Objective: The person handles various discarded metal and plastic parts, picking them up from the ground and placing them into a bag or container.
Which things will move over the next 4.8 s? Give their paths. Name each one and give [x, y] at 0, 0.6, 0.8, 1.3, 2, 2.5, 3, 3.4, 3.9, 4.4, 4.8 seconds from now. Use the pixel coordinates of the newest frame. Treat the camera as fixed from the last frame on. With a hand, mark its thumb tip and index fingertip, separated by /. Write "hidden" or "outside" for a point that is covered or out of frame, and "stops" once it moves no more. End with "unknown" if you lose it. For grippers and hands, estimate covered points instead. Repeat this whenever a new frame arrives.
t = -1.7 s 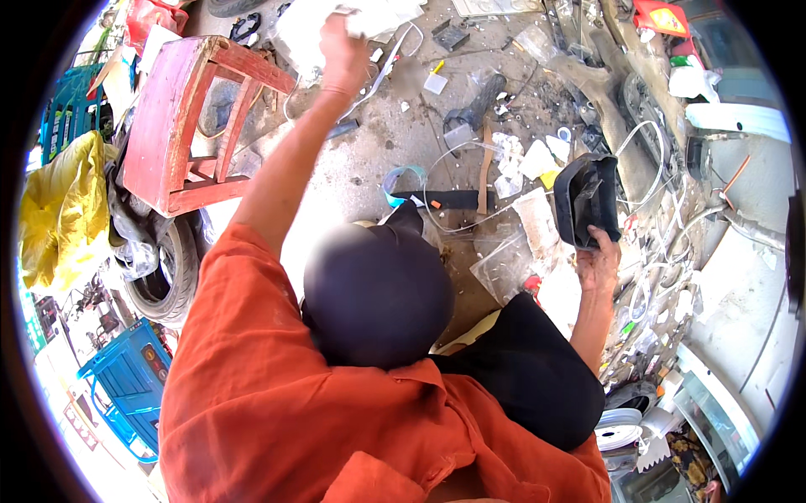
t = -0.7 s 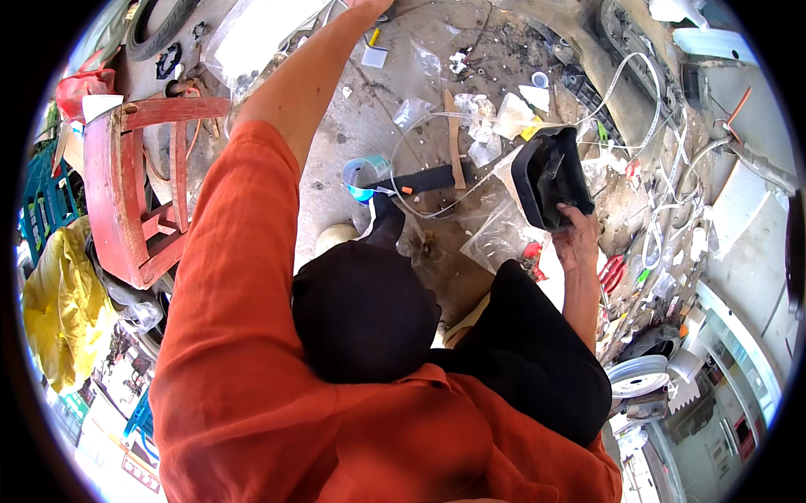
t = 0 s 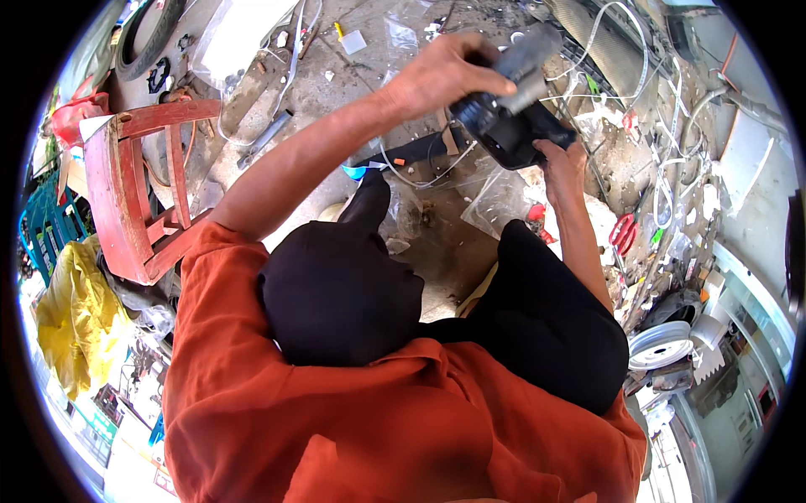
black plastic housing: [519, 133] [528, 110] [540, 109] [543, 111] [549, 112] [551, 117] stops
dusty gray plastic tube part: [516, 69] [542, 148] [555, 143] [560, 145] [561, 142] [565, 146] [567, 147] [570, 151] stops
flat black strip: [416, 150] [416, 150] [427, 147] [382, 106] [325, 166] stops
long white plastic strap: [422, 185] [422, 185] [415, 186] [427, 132] [372, 115] stops
left hand: [509, 89]/[497, 68] [452, 74]/[449, 69] [411, 139]/[407, 126] [379, 117]/[373, 110] [263, 126]/[259, 118] [285, 69]/[278, 67] [312, 31]/[307, 31] [326, 36]/[312, 31] [253, 72]/[257, 70] [270, 53]/[264, 61] [274, 69]/[273, 68]
right hand: [538, 141]/[555, 121] [556, 157]/[558, 142] [564, 159]/[567, 144] [567, 157]/[570, 143] [567, 158]/[568, 139] [569, 161]/[570, 139] [571, 163]/[572, 144] stops

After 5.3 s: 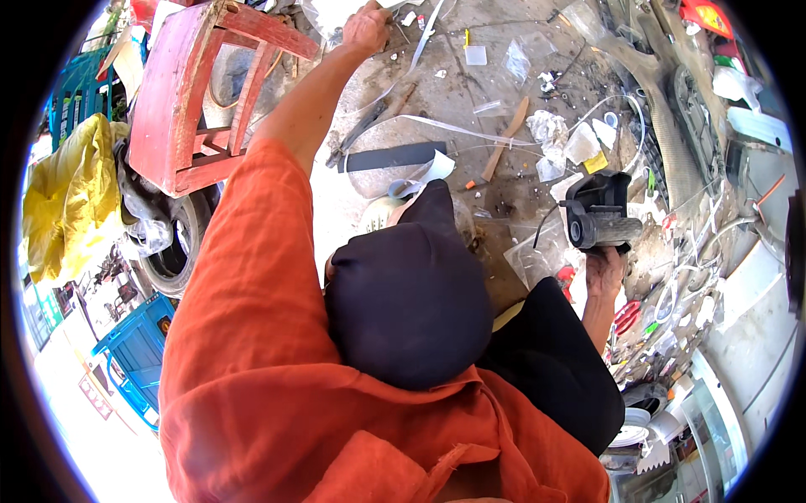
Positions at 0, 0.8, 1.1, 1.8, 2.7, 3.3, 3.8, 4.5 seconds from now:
black plastic housing: [600, 199] [607, 196] [609, 198] [607, 209] [613, 211] [634, 246] [623, 337] [481, 480]
dusty gray plastic tube part: [604, 230] [608, 231] [609, 234] [607, 242] [614, 246] [625, 282] [611, 370] [466, 483]
handful of rusty metal scraps: hidden [393, 50] [511, 39] [546, 79] outside [582, 50] [602, 60] [604, 59]
flat white plastic package: [350, 11] outside stops
left hand: [391, 21]/[387, 14] [419, 80]/[411, 76] [504, 32]/[526, 37] [548, 88]/[547, 82] outside [585, 27]/[588, 33] [606, 56]/[616, 71] [614, 60]/[620, 74]
right hand: [605, 245]/[611, 229] [609, 248]/[616, 234] [608, 248]/[615, 236] [607, 257]/[612, 244] [615, 254]/[619, 238] [629, 289]/[632, 270] [604, 389]/[608, 376] [452, 485]/[460, 480]

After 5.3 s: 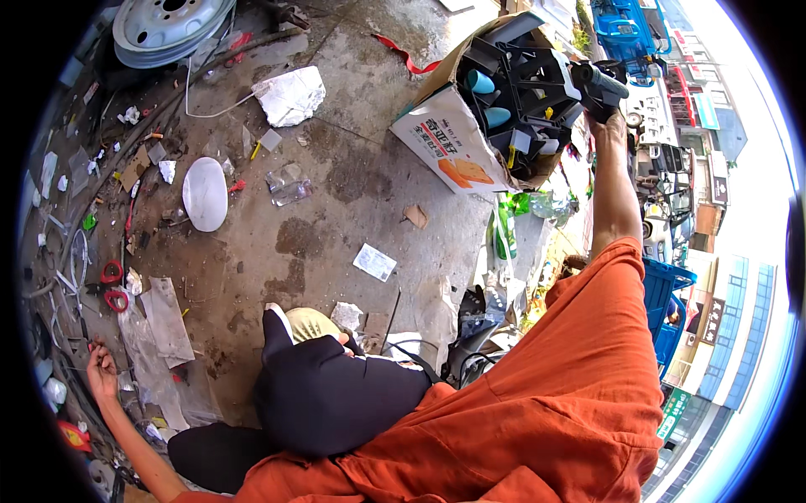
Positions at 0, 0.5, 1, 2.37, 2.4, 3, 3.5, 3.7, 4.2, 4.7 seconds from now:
handful of rusty metal scraps: [97, 356] [118, 325] [207, 246] [194, 354] [192, 357] [210, 373] [192, 394] [189, 430] [186, 428] [184, 423]
crumpled clear plastic bag: [141, 352] [141, 352] [141, 352] [141, 352] [141, 352] [141, 352] [141, 352] [167, 366] [168, 316] [168, 316]
left hand: [97, 348]/[96, 338] [115, 313]/[116, 302] [183, 220]/[215, 220] [176, 349]/[177, 337] [177, 355]/[177, 344] [194, 367]/[195, 361] [178, 377]/[189, 377] [179, 415]/[189, 416] [174, 418]/[182, 415] [169, 417]/[176, 410]
right hand: [611, 100]/[606, 91] [570, 64]/[561, 64] [332, 164]/[325, 147] [154, 253]/[148, 251] [149, 239]/[144, 238] [135, 191]/[130, 189] [143, 330]/[129, 342] [159, 339]/[156, 344] [132, 324]/[132, 324] [114, 328]/[112, 325]

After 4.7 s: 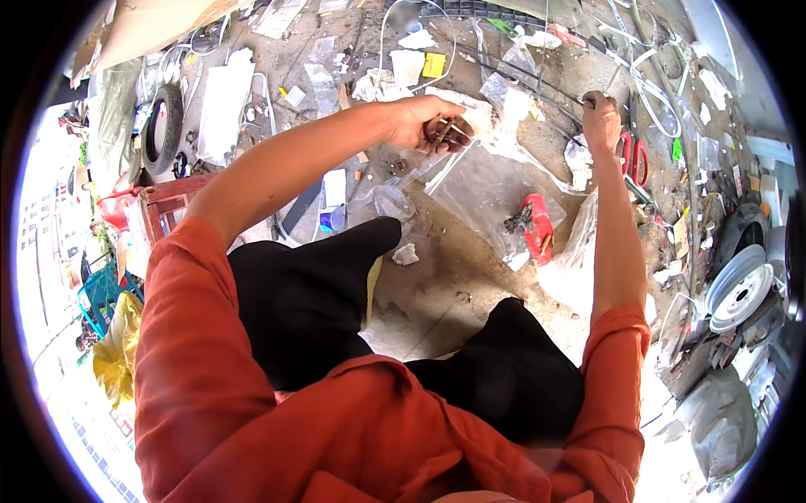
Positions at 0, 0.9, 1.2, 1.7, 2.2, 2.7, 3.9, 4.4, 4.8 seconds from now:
handful of rusty metal scraps: [446, 132] [486, 137] [497, 142] [554, 184] [593, 260] outside hidden hidden hidden
left hand: [466, 113]/[472, 136] [502, 117]/[508, 129] [558, 178]/[537, 157] [498, 59]/[542, 97] [466, 103]/[477, 122] [269, 286]/[296, 303] unknown
right hand: [587, 100]/[589, 95] [534, 126]/[518, 128] [536, 139]/[507, 125] [563, 158]/[544, 156] [600, 236]/[590, 230] [617, 501]/[620, 489] unknown

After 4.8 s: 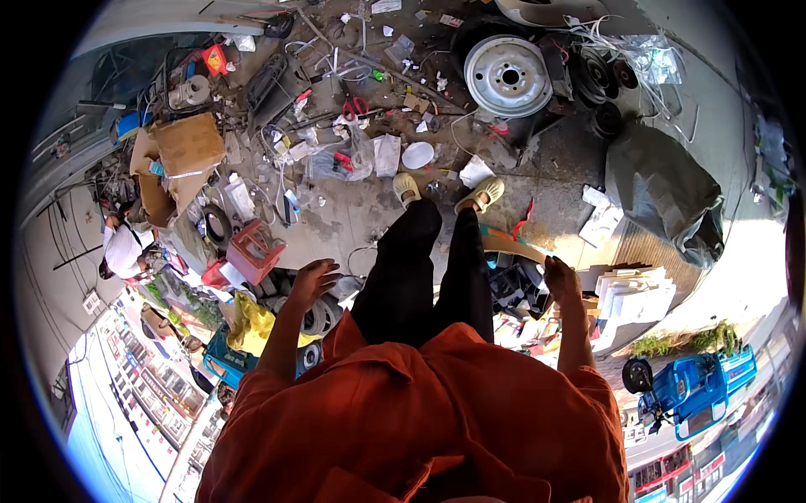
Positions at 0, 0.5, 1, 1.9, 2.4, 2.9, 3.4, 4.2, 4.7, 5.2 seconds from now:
left hand: [325, 265]/[333, 262] [309, 286]/[317, 283] [299, 289]/[309, 286] [258, 195]/[279, 173] [226, 260]/[236, 247] [257, 285]/[267, 278] [209, 245]/[227, 235] [177, 268]/[181, 257] [222, 295]/[233, 291] [208, 283]/[224, 274]
right hand: [557, 260]/[555, 261] [515, 222]/[512, 217] [463, 199]/[461, 196] [260, 199]/[252, 184] [373, 186]/[380, 173] [320, 175]/[329, 164] [248, 166]/[250, 144] [268, 187]/[275, 180] [256, 165]/[261, 156] [225, 178]/[223, 154]

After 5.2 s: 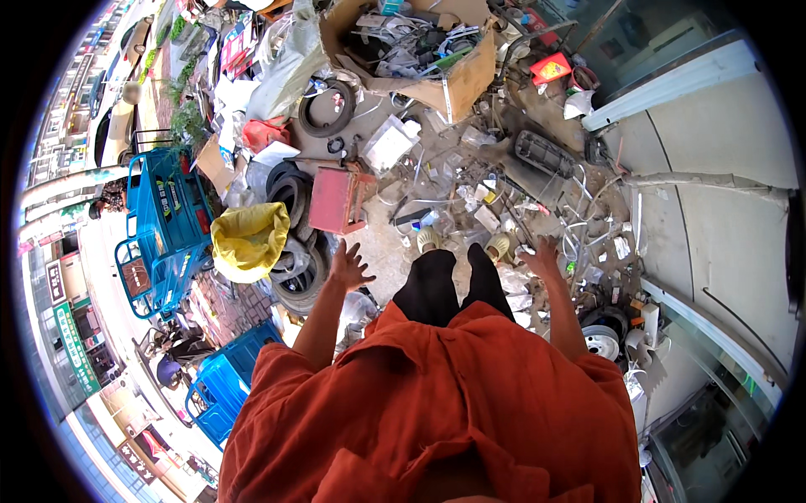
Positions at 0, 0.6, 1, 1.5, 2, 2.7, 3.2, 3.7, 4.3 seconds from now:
left hand: [344, 239]/[360, 246] [432, 167]/[472, 168] [393, 219]/[411, 219] [364, 276]/[367, 281] [370, 270]/[372, 269] [372, 273]/[374, 273] [379, 270]/[381, 269] [385, 275]/[387, 274] [392, 273]/[393, 272]
right hand: [524, 254]/[542, 237] [532, 230]/[536, 221] [537, 294]/[535, 291] [546, 279]/[544, 275] [544, 279]/[544, 274] [542, 279]/[543, 273] [539, 280]/[538, 278] [545, 273]/[543, 270] [555, 275]/[553, 270]

